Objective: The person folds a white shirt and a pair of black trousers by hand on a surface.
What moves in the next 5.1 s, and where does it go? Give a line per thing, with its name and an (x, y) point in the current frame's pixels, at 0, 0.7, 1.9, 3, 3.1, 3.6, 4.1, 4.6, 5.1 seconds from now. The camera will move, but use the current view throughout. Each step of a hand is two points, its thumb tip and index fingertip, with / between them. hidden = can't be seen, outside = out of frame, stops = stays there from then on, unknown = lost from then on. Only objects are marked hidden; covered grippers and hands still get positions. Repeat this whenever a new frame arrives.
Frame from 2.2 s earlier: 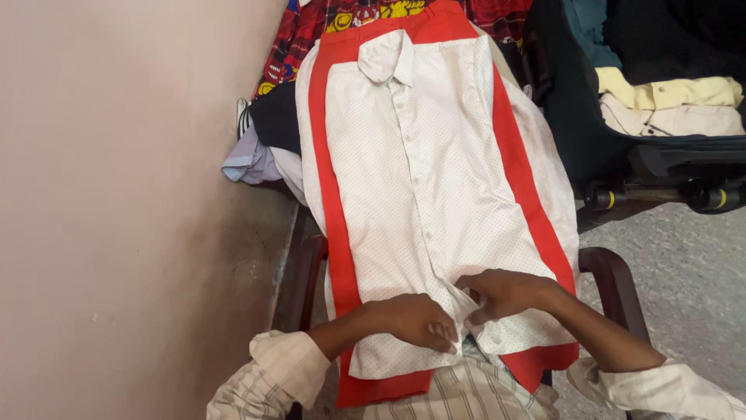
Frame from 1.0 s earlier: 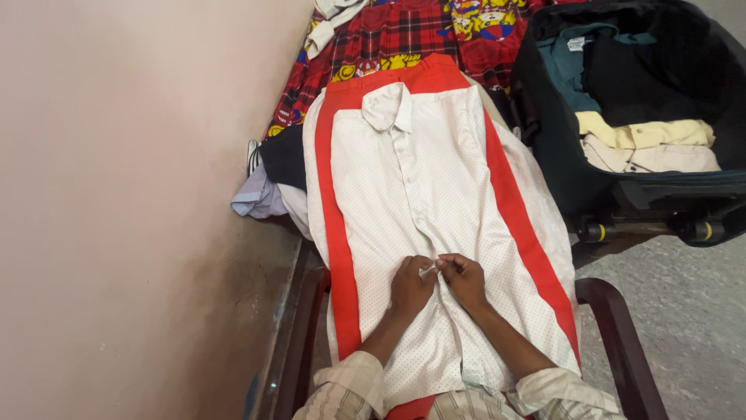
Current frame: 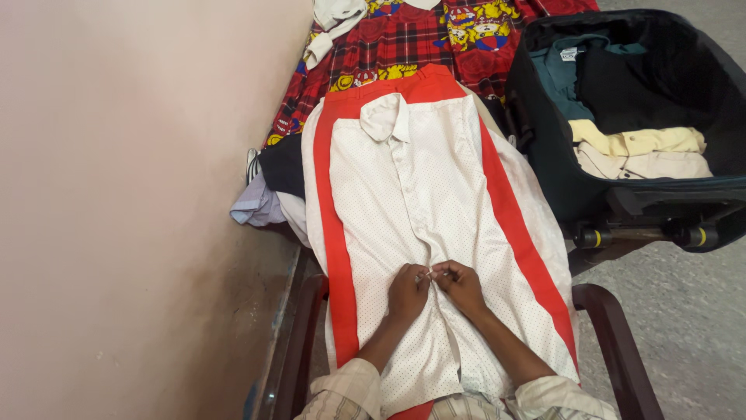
left hand: (428, 278)/(425, 273) (429, 278)/(427, 272) (427, 273)/(427, 278) (417, 242)/(415, 232) (414, 241)/(414, 234) (412, 241)/(413, 238) (412, 239)/(409, 235) (402, 227)/(405, 222) (406, 226)/(406, 208)
right hand: (435, 277)/(432, 270) (437, 271)/(433, 273) (435, 271)/(431, 273) (423, 237)/(421, 235) (422, 237)/(421, 237) (421, 240)/(419, 239) (423, 239)/(427, 237) (402, 208)/(411, 205) (414, 210)/(416, 208)

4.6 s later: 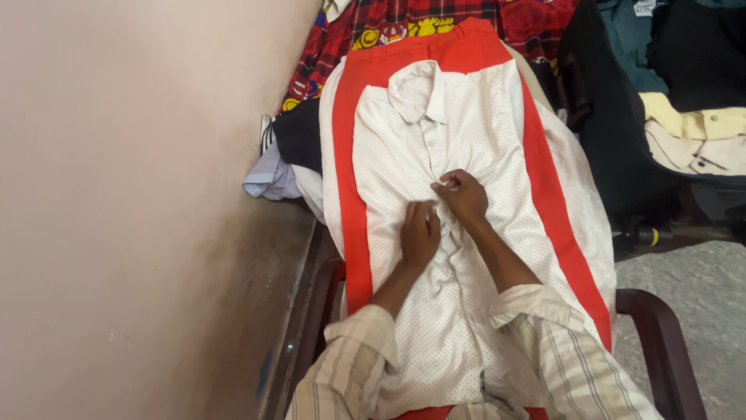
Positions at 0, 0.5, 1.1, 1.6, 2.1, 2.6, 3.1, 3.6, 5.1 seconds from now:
left hand: (432, 209)/(435, 203) (435, 208)/(437, 188) (431, 210)/(437, 187) (430, 210)/(438, 187) (429, 210)/(436, 187) (428, 210)/(435, 187) (444, 220)/(440, 197) (429, 194)/(433, 181) (425, 164)/(424, 163)
right hand: (433, 187)/(443, 184) (445, 189)/(447, 186) (447, 179)/(448, 186) (438, 182)/(447, 190) (442, 180)/(447, 191) (451, 176)/(452, 187) (451, 174)/(449, 183) (426, 153)/(438, 150) (434, 159)/(431, 159)

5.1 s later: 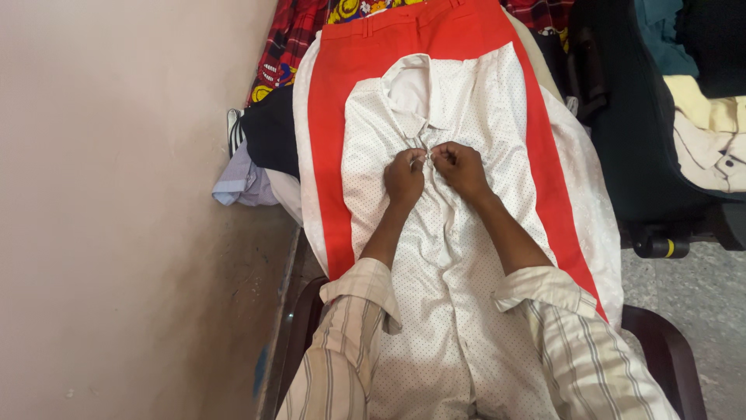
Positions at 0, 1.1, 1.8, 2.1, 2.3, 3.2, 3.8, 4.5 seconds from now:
white dotted button-up shirt: (443, 245) (446, 251) (453, 261) (453, 260) (452, 261) (453, 261) (449, 261) (447, 256)
left hand: (423, 158)/(422, 157) (423, 167)/(427, 159) (430, 136)/(425, 128) (424, 134)/(422, 127) (424, 134)/(423, 128) (425, 142)/(423, 137) (421, 142)/(418, 135) (390, 111)/(388, 107)
right hand: (433, 157)/(430, 157) (441, 153)/(440, 154) (439, 139)/(435, 138) (439, 140)/(432, 140) (439, 139)/(433, 141) (446, 138)/(444, 140) (435, 137)/(437, 148) (474, 112)/(472, 127)

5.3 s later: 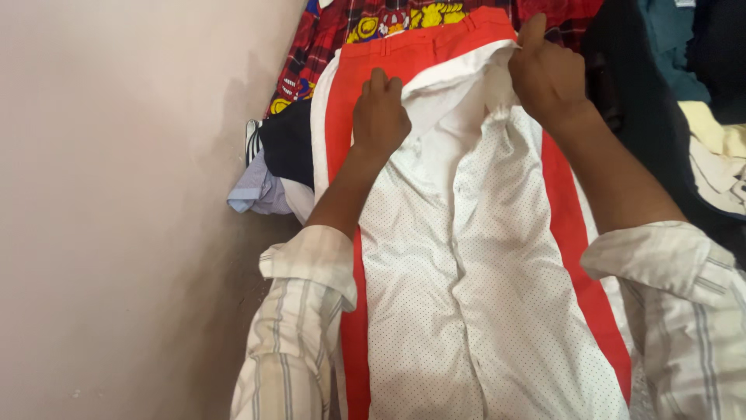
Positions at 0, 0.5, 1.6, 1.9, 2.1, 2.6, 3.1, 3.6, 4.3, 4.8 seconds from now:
white dotted button-up shirt: (460, 251) (464, 259) (447, 243) (456, 253) (461, 256) (473, 250) (464, 244) (488, 244) (457, 252) (462, 237)
left hand: (397, 108)/(393, 90) (412, 121)/(388, 120) (416, 139)/(419, 140) (405, 122)/(417, 122) (405, 113)/(419, 108) (450, 81)/(466, 80) (513, 66)/(497, 57) (504, 50)/(508, 63) (483, 357)/(490, 355) (455, 298)/(466, 280)
right hand: (522, 57)/(539, 29) (536, 83)/(559, 82) (488, 123)/(487, 118) (507, 166)/(500, 168) (510, 193)/(499, 172) (595, 266)/(583, 212) outside outside/(693, 385) (486, 405)/(468, 359) (521, 334)/(505, 334)

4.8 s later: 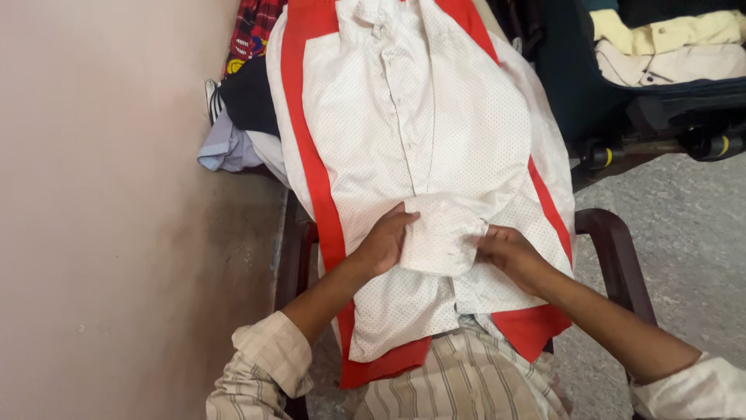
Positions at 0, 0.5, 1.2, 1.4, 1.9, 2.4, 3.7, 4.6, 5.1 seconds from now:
white dotted button-up shirt: (417, 163) (417, 162) (414, 160) (413, 160) (415, 159) (414, 160) (417, 175) (426, 177) (412, 185)
left hand: (417, 213)/(427, 204) (447, 252)/(441, 233) (399, 201)/(398, 203) (412, 220)/(401, 191) (440, 247)/(452, 243) (427, 221)/(430, 236) (427, 231)/(432, 220) (444, 70)/(412, 60) (449, 41)/(438, 17)
right hand: (476, 235)/(464, 242) (456, 269)/(448, 242) (450, 266)/(446, 256) (462, 262)/(451, 230) (465, 254)/(481, 231) (466, 261)/(466, 246) (605, 280)/(596, 258) (551, 294)/(530, 268) (516, 254)/(518, 226)

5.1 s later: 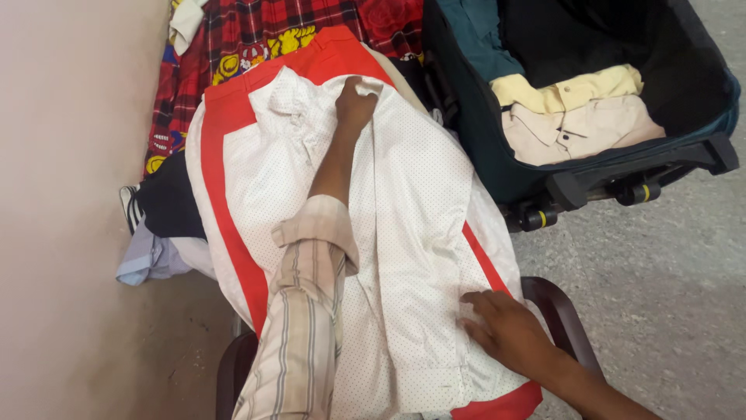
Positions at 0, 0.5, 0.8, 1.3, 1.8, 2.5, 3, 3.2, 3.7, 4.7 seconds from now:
white dotted button-up shirt: (356, 251) (353, 249) (353, 249) (350, 255) (390, 227) (357, 247) (360, 251) (364, 255) (367, 240) (349, 260)
left hand: (375, 96)/(361, 73) (303, 196)/(295, 183) (295, 298)/(268, 282) (302, 294)/(303, 299) (321, 245)/(311, 230) (145, 168)/(126, 159) (255, 248)/(233, 235) (299, 283)/(296, 256) (262, 189)/(269, 192) (371, 326)/(373, 323)
right hand: (464, 328)/(463, 295) (475, 334)/(467, 313) (415, 350)/(407, 331) outside/(309, 411) (489, 329)/(496, 315) outside/(396, 410) (306, 235)/(298, 223) (291, 231)/(292, 212) (305, 256)/(294, 243) (428, 241)/(382, 206)

